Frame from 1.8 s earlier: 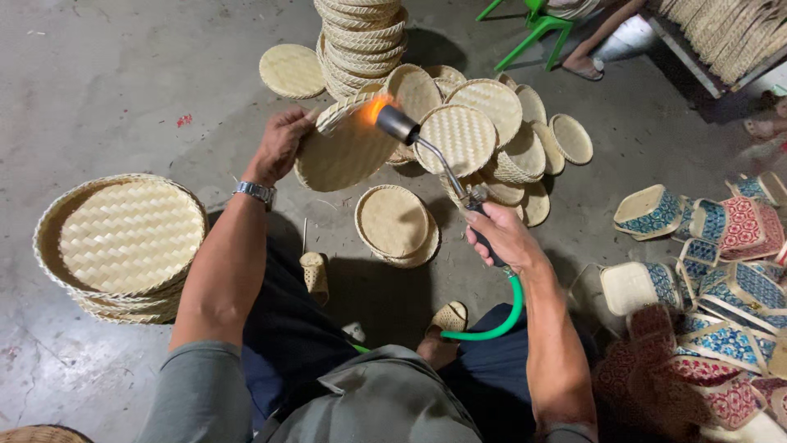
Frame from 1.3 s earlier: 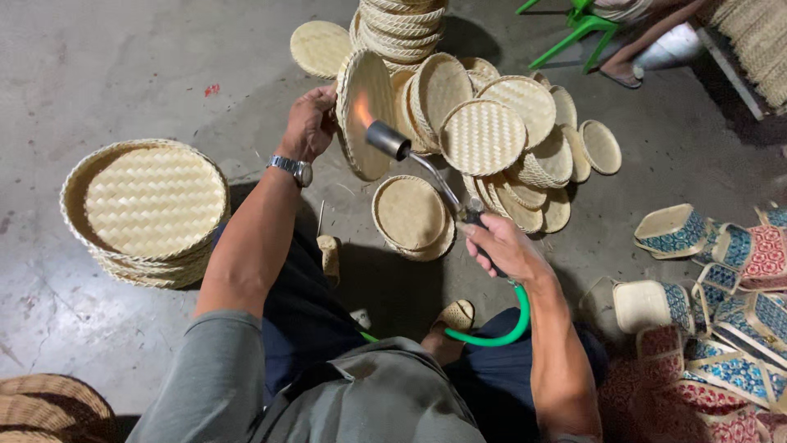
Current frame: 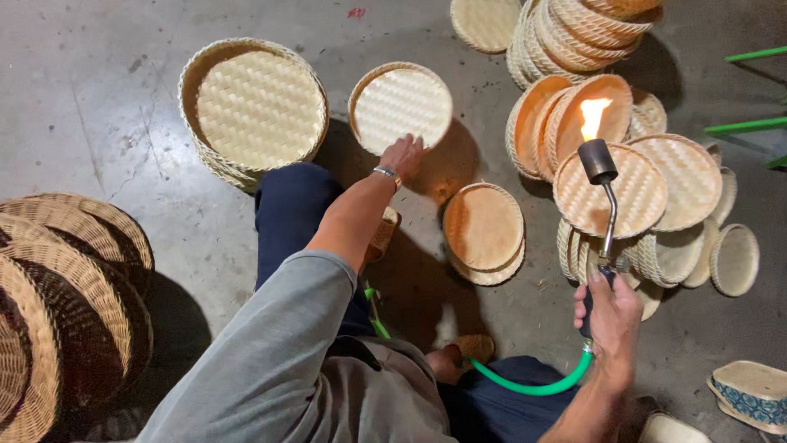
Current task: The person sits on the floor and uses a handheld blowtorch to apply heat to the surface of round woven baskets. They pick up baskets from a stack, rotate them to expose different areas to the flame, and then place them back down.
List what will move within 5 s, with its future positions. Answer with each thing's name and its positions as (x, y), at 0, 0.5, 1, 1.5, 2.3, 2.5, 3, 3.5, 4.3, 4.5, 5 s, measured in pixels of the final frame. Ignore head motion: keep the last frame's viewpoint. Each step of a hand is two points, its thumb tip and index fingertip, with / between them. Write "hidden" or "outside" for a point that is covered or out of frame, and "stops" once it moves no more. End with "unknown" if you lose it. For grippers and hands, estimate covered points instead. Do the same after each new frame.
blowtorch with green hose: (610, 221) (683, 224) (719, 258) (618, 272) (595, 343) (617, 312) (546, 342) (605, 282) (721, 355) (705, 334) (692, 346)
round woven bamboo basket: (400, 110) (373, 129) stops
round woven bamboo basket: (483, 225) (483, 225) (481, 227) (475, 211) (517, 155) (518, 156) (538, 119) (536, 149) (563, 229) (528, 256) (520, 223)
left hand: (418, 155)/(421, 141) (457, 228)/(440, 215) (470, 228)/(458, 217) (461, 221)/(457, 218) (468, 166)/(468, 157) (465, 164)/(468, 157) (477, 143)/(477, 139) (480, 172)/(480, 169) (501, 255)/(504, 242) (520, 237)/(526, 182) (504, 190)/(507, 193)
right hand: (593, 273)/(587, 283) (641, 273)/(634, 278) (665, 306)/(667, 296) (603, 319)/(593, 319) (575, 375)/(562, 381) (589, 359)/(577, 370) (529, 385)/(517, 390) (565, 334)/(558, 344) (602, 344)/(612, 361) (594, 362)/(609, 376) (630, 379)/(615, 382)

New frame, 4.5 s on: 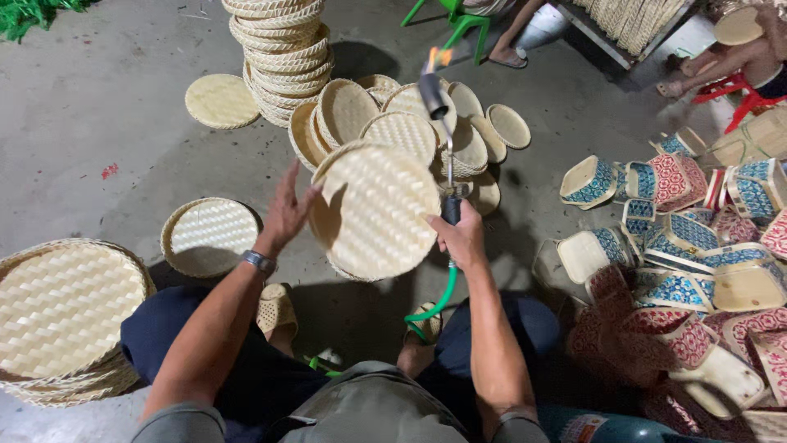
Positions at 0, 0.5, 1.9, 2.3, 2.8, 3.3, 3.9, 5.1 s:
blowtorch with green hose: (448, 150) (445, 160) (400, 170) (401, 177) (342, 163) (377, 201) (426, 192) (404, 193)
round woven bamboo basket: (374, 209) (350, 196) (274, 124) (278, 125) (303, 138) (277, 126) (303, 195) (306, 170)
left hand: (322, 188)/(300, 158) (289, 172)/(298, 175) (211, 154)/(222, 148) (212, 151)/(224, 147) (236, 154)/(243, 145) (235, 146)/(214, 121) (312, 209)/(301, 191) (259, 162)/(265, 168)
right hand: (427, 217)/(441, 217) (442, 205)/(444, 216) (411, 212)/(417, 223) (413, 219)/(416, 234) (367, 202)/(377, 217) (398, 239)/(413, 251) (439, 235)/(445, 254) (413, 234)/(413, 246)

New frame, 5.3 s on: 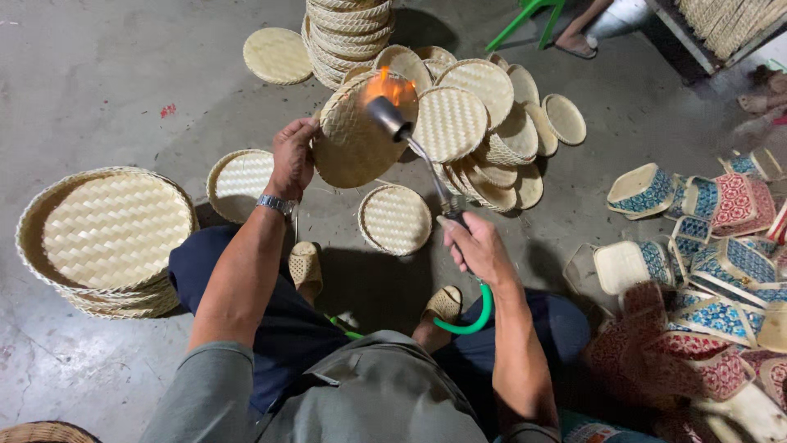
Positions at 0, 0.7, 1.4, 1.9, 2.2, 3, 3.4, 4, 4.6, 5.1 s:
blowtorch with green hose: (429, 172) (402, 182) (402, 190) (445, 188) (463, 182) (466, 189) (481, 176) (421, 170) (426, 172) (463, 133)
round woven bamboo basket: (363, 129) (359, 113) (334, 80) (331, 68) (335, 71) (347, 87) (354, 103) (366, 122) (347, 107) (286, 153)
left hand: (312, 123)/(318, 126) (303, 119)/(308, 115) (273, 107)/(283, 93) (257, 98)/(267, 76) (256, 95)/(271, 79) (271, 98)/(280, 98) (283, 100)/(289, 99) (304, 114)/(311, 113) (292, 107)/(300, 102) (318, 166)/(320, 166)
right hand: (448, 221)/(451, 238) (426, 229)/(432, 246) (422, 237)/(428, 254) (454, 239)/(457, 258) (472, 234)/(471, 254) (477, 229)/(476, 245) (491, 219)/(488, 233) (447, 216)/(453, 235) (443, 221)/(452, 238) (477, 181)/(478, 194)

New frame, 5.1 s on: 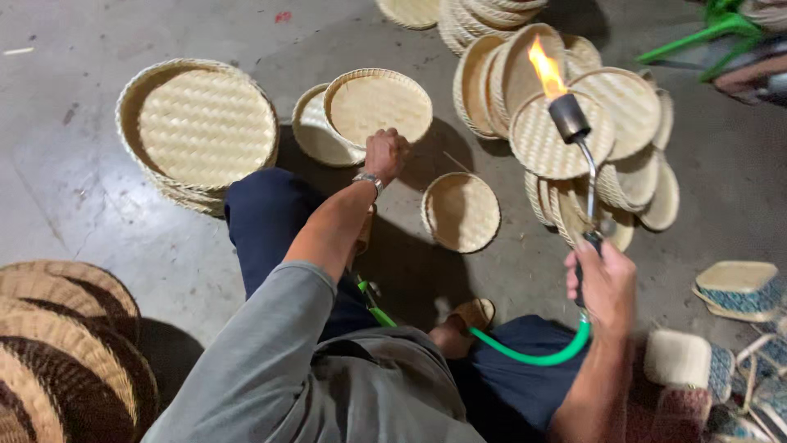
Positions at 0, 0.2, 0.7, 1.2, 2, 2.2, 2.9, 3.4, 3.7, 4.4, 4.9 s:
blowtorch with green hose: (592, 182) (595, 171) (598, 163) (606, 194) (575, 243) (573, 254) (554, 228) (570, 211) (584, 210) (604, 198) (592, 180)
round woven bamboo basket: (378, 108) (358, 110) (333, 122) stops
round woven bamboo basket: (461, 212) (461, 212) (461, 212) (458, 214) (481, 97) (479, 37) (462, 14) (471, 26) (480, 37) (484, 83) (482, 98)
left hand: (407, 144)/(409, 144) (382, 141)/(391, 140) (439, 193)/(427, 175) (457, 211)/(448, 214) (444, 135)/(441, 134) (432, 83)/(429, 83) (409, 65)/(402, 62) (414, 64)/(410, 64) (418, 73)/(414, 70) (429, 86)/(424, 90) (435, 96)/(423, 99)
right hand: (581, 243)/(574, 257) (585, 225)/(576, 238) (585, 220)/(577, 229) (596, 241)/(585, 248) (562, 290)/(554, 301) (561, 302)/(551, 310) (536, 286)/(528, 297) (550, 267)/(545, 283) (566, 261)/(560, 279) (588, 246)/(578, 268) (575, 233)/(568, 254)

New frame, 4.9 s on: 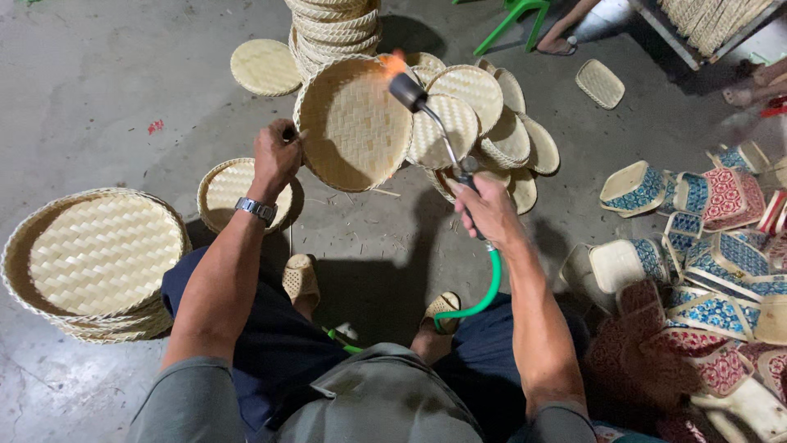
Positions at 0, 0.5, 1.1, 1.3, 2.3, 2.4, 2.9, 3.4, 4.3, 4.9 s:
blowtorch with green hose: (445, 141) (426, 140) (427, 141) (455, 163) (502, 157) (504, 155) (484, 161) (402, 198) (394, 195) (403, 193)
round woven bamboo basket: (354, 123) (351, 130) (353, 134) (349, 117) (403, 147) (411, 157) (399, 227) (349, 124) (290, 81) (294, 84)
left hand: (307, 133)/(299, 139) (300, 130)/(299, 129) (298, 131)/(299, 123) (295, 125)/(292, 122) (349, 191)/(352, 189) (356, 197)/(358, 196) (355, 178)/(359, 171) (295, 134)/(293, 128) (234, 115)/(235, 102) (232, 117)/(236, 106)
right hand: (454, 185)/(459, 204) (443, 185)/(447, 200) (451, 190)/(453, 205) (461, 203)/(460, 217) (456, 199)/(464, 206) (455, 200)/(467, 206) (463, 226)/(473, 226) (432, 242)/(436, 255) (418, 234)/(429, 250) (426, 228)/(434, 244)

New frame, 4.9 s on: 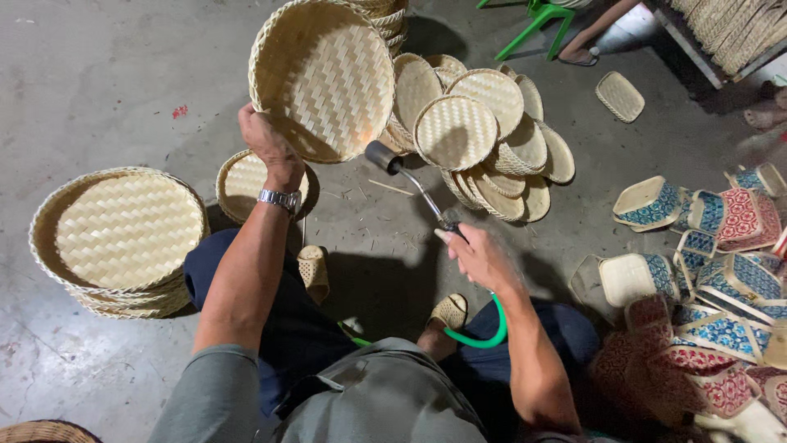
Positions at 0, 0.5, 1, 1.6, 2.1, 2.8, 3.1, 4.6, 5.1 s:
blowtorch with green hose: (424, 194) (447, 162) (417, 141) (503, 182) (525, 199) (527, 189) (444, 198) (495, 179) (485, 174)
round woven bamboo basket: (322, 80) (333, 91) (368, 120) (369, 189) (395, 237) (375, 175) (382, 143) (376, 120) (372, 119)
left hand: (260, 109)/(265, 98) (268, 112)/(275, 102) (302, 121)/(307, 109) (364, 202)/(357, 172) (361, 251)/(378, 215) (356, 164)/(351, 154) (332, 136)/(341, 135) (313, 114)/(326, 125) (311, 115)/(322, 128)
right hand: (445, 232)/(451, 247) (461, 203)/(465, 224) (441, 190)/(443, 204) (503, 223)/(497, 239) (522, 239)/(514, 254) (518, 236)/(508, 246) (462, 245)/(465, 259) (487, 221)/(484, 236) (486, 225)/(480, 236)

